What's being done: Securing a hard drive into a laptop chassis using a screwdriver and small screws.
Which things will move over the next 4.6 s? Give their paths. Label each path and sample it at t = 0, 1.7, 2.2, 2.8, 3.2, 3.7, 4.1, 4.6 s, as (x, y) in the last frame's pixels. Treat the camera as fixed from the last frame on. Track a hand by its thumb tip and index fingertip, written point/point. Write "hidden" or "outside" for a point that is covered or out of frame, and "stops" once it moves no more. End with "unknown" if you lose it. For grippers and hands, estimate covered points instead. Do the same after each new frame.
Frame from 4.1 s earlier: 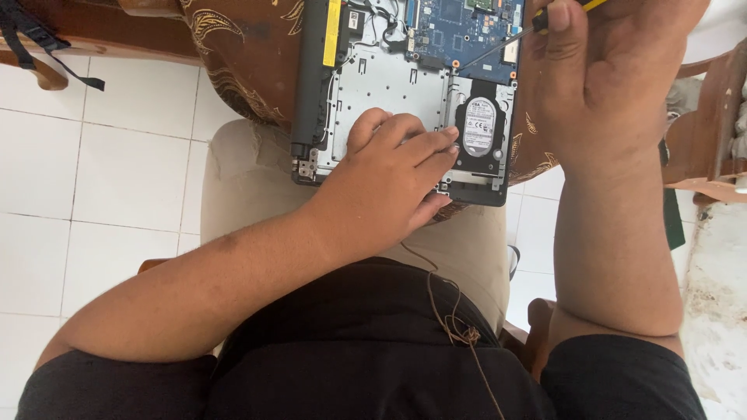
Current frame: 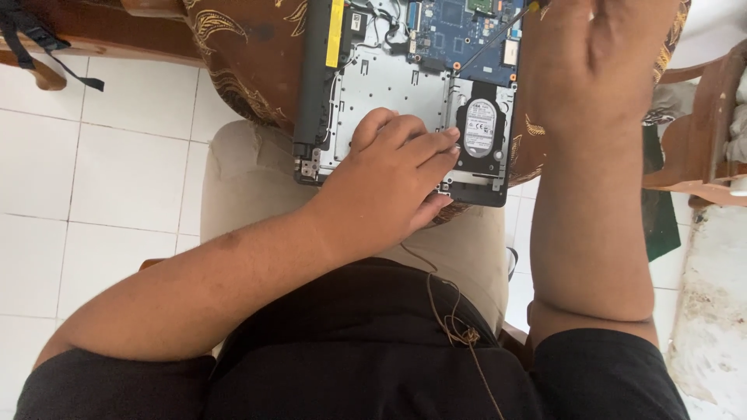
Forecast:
yellow and black screwdriver: hidden hidden (619, 5) (646, 4) (613, 5) (621, 0) (620, 1) outside

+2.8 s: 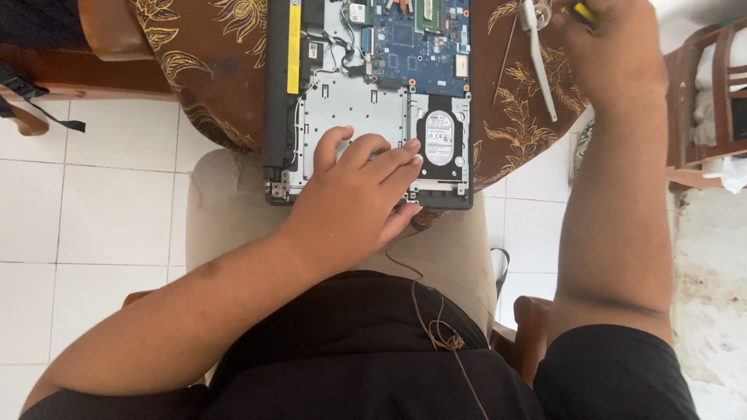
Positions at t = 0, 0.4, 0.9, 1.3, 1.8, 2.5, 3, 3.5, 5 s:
yellow and black screwdriver: (580, 12) (555, 14) (560, 10) (559, 10) (553, 9) (567, 5) (569, 3) (586, 107) hidden
left hand: (415, 206)/(415, 168) (414, 204)/(414, 166) (414, 204)/(414, 166) (414, 205)/(413, 167) (414, 206)/(415, 166) (412, 208)/(417, 168) (412, 208)/(418, 168) (430, 220)/(445, 174) (423, 207)/(422, 209)
right hand: (563, 19)/(556, 6) (555, 24)/(560, 32) (545, 15)/(547, 20) (553, 17)/(558, 18) (545, 8)/(560, 2) (539, 19)/(554, 18) (534, 14)/(558, 4) (520, 83)/(539, 101) unknown

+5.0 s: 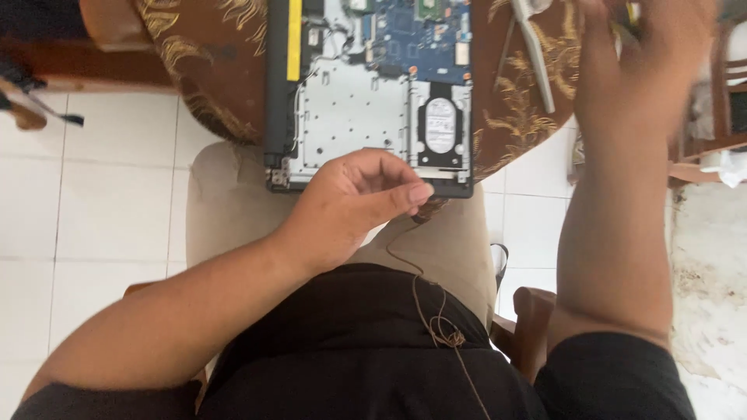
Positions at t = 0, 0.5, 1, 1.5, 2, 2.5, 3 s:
yellow and black screwdriver: hidden outside (689, 128) (629, 247) (617, 242) (602, 234) (602, 231)
left hand: (421, 192)/(420, 195) (423, 201)/(419, 192) (419, 189)/(421, 187) (437, 224)/(436, 219) (439, 222)/(434, 219) (436, 215)/(432, 212) (436, 214)/(432, 210)

